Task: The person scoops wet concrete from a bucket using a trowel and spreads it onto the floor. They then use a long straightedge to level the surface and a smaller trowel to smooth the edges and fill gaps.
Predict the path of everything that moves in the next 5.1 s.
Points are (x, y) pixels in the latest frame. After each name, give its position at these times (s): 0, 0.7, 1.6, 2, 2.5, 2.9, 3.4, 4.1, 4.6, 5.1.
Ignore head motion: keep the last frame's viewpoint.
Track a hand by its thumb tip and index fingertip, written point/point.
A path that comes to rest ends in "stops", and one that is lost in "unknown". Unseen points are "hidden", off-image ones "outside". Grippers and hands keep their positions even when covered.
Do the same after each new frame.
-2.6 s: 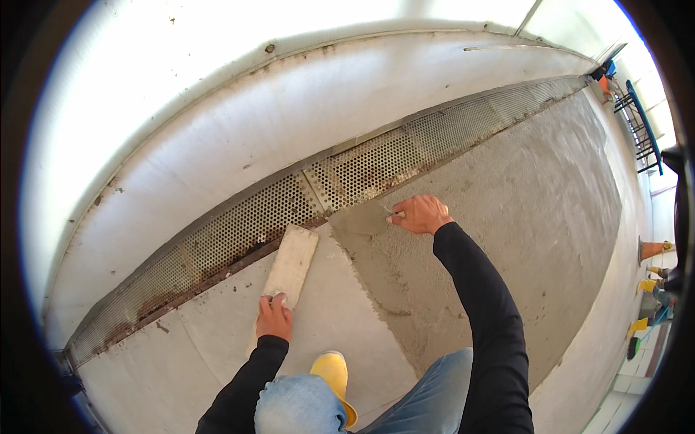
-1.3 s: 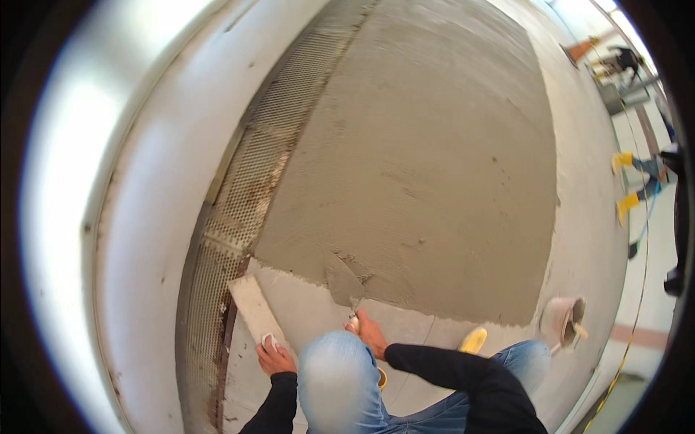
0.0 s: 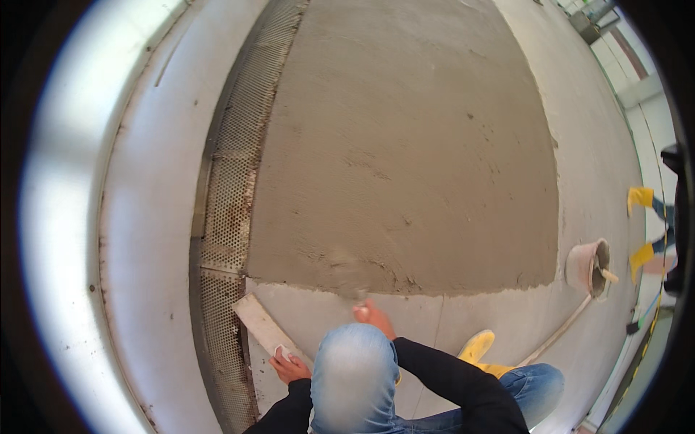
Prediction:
pointed trowel with wooden handle: (356, 289) (375, 242) (165, 391) (198, 419) (205, 405) (213, 401) (222, 389) (225, 387) (332, 262) (470, 266)
long white rectangular float: (271, 336) (261, 316) (324, 293) (303, 242) (339, 264) (378, 274) (485, 231) (353, 239) (502, 225) (488, 194)
left hand: (289, 356)/(278, 347) (289, 335)/(278, 328) (201, 413)/(219, 405) outside/(279, 433) outside/(283, 428) (262, 433)/(283, 422) (267, 416)/(282, 407) (287, 421)/(298, 410) (372, 344)/(337, 316) (449, 307)/(452, 287)
right hand: (355, 309)/(364, 309) (397, 270)/(397, 258) (335, 299)/(335, 281) (307, 246)/(315, 233) (349, 272)/(352, 256) (392, 286)/(394, 272) (490, 240)/(493, 237) (363, 250)/(361, 233) (518, 214)/(503, 203) (499, 219)/(484, 207)

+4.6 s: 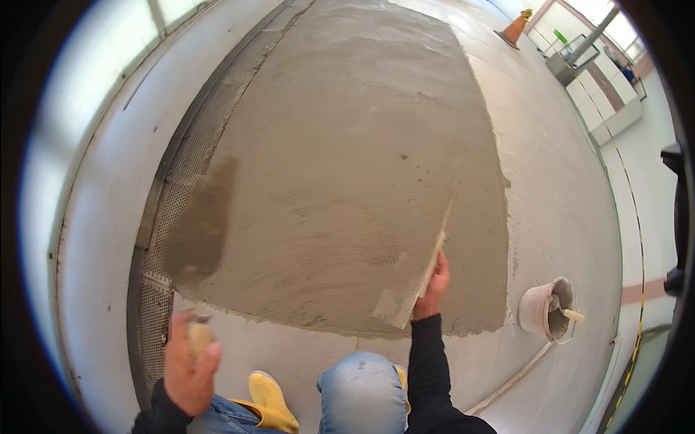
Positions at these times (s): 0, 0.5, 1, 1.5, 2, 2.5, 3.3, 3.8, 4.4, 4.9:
pointed trowel with wooden handle: (195, 266) (370, 304) (383, 213) (313, 145) hidden (98, 401) (95, 390) (65, 364) (51, 338) hidden
long white rectangular float: (424, 266) (407, 233) (430, 252) (406, 246) (273, 295) (378, 192) (294, 174) (322, 229) (431, 244) (289, 307)
left hand: (218, 346)/(199, 316) (342, 343)/(345, 323) (361, 250)/(357, 235) (325, 185)/(309, 177) outside/(104, 425) outside/(143, 420) outside/(129, 416) unknown
right hand: (442, 254)/(426, 242) (419, 259)/(403, 246) (437, 266)/(427, 255) (423, 262)/(411, 251) (282, 303)/(274, 287) (376, 189)/(377, 187) (295, 172)/(301, 163) (326, 240)/(329, 248) (434, 244)/(440, 240) (301, 328)/(297, 304)

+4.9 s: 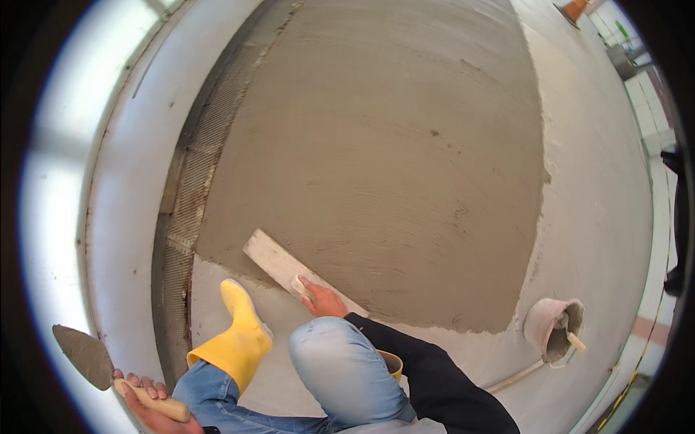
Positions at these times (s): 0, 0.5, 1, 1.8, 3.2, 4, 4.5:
pointed trowel with wooden handle: (101, 375) (89, 361) hidden hidden hidden hidden hidden
long white rectangular float: (298, 277) (456, 289) (474, 294) (467, 335) (480, 311) (457, 288) (497, 290)
left hand: (119, 387)/(125, 375) (115, 362)/(113, 357) (117, 309)/(120, 306) (117, 237)/(120, 256) (120, 291)/(115, 284) (125, 286)/(124, 283) (126, 298)/(122, 295)
right hand: (306, 298)/(305, 275) (452, 307)/(465, 293) (464, 310)/(479, 302) (468, 335)/(468, 343) (478, 315)/(479, 317) (453, 297)/(458, 297) (500, 290)/(506, 292)

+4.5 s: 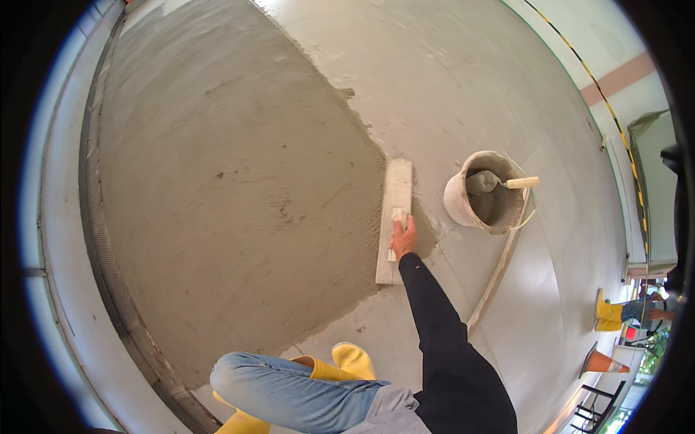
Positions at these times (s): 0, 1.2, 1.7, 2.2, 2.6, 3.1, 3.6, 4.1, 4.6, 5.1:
pointed trowel with wooden handle: hidden outside outside outside outside outside outside outside outside (101, 403)
long white rectangular float: (395, 220) (282, 298) (309, 200) (227, 334) (287, 232) (247, 351) (223, 228) (212, 239) (158, 271) (169, 318)
left hand: outside outside outside outside outside outside outside outside outside (119, 414)/(113, 405)
right hand: (395, 219)/(407, 213) (299, 309)/(294, 292) (308, 200)/(319, 187) (239, 342)/(233, 328) (289, 237)/(297, 221) (263, 357)/(247, 347) (226, 231)/(227, 214) (216, 246)/(217, 230) (157, 272)/(159, 260) (173, 325)/(174, 310)

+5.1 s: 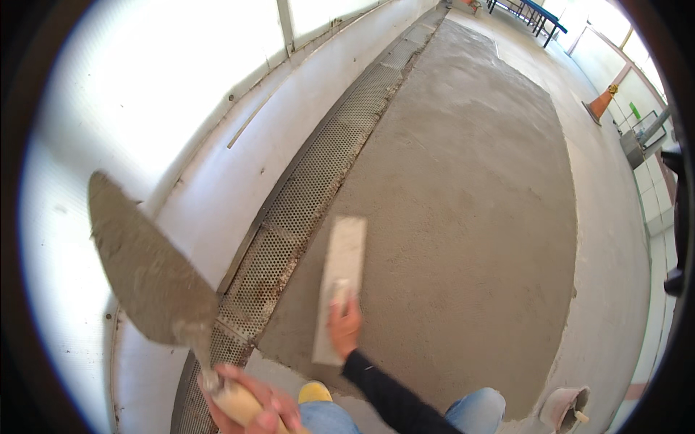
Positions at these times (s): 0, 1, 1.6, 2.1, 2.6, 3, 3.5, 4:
pointed trowel with wooden handle: (182, 320) (263, 264) (303, 207) (300, 211) (301, 212) (299, 214) (298, 214) (291, 208)
long white rectangular float: (340, 289) (389, 223) (404, 225) (343, 187) (356, 176) (356, 164) (355, 159) (338, 195)
left hand: (262, 413)/(227, 359) (267, 303)/(257, 290) (296, 237)/(291, 228) (294, 236)/(290, 228) (295, 235)/(291, 228) (291, 238)/(287, 232) (289, 237)/(284, 231) (288, 233)/(282, 231)
right hand: (341, 300)/(353, 289) (383, 227)/(389, 221) (408, 220)/(420, 218) (337, 177)/(359, 166) (351, 168)/(374, 158) (334, 169)/(356, 149) (333, 161)/(356, 144) (310, 204)/(335, 183)

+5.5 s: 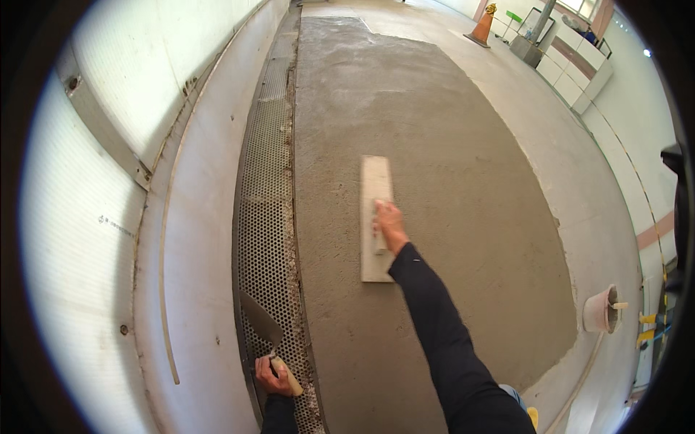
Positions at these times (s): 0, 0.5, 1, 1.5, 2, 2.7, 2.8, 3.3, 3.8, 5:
pointed trowel with wooden handle: (270, 336) (268, 337) (269, 334) (267, 334) (267, 333) (265, 331) (264, 330) (254, 327) (275, 371) hidden
long white rectangular float: (377, 217) (363, 216) (422, 301) (352, 304) (391, 295) (426, 336) (416, 370) (501, 297) (448, 412) (476, 419)
left hand: (284, 366)/(273, 360) (278, 365)/(267, 361) (280, 365)/(269, 359) (278, 363)/(267, 356) (276, 361)/(264, 354) (275, 358)/(263, 349) (273, 359)/(262, 349) (261, 355)/(249, 345) (293, 404)/(275, 392) unknown
right hand: (379, 204)/(383, 202) (365, 202)/(365, 207) (428, 304)/(424, 309) (352, 311)/(354, 297) (393, 296)/(396, 286) (430, 342)/(427, 332) (424, 376)/(422, 362) (511, 283)/(509, 286) (465, 419)/(447, 408) (491, 419)/(474, 415)

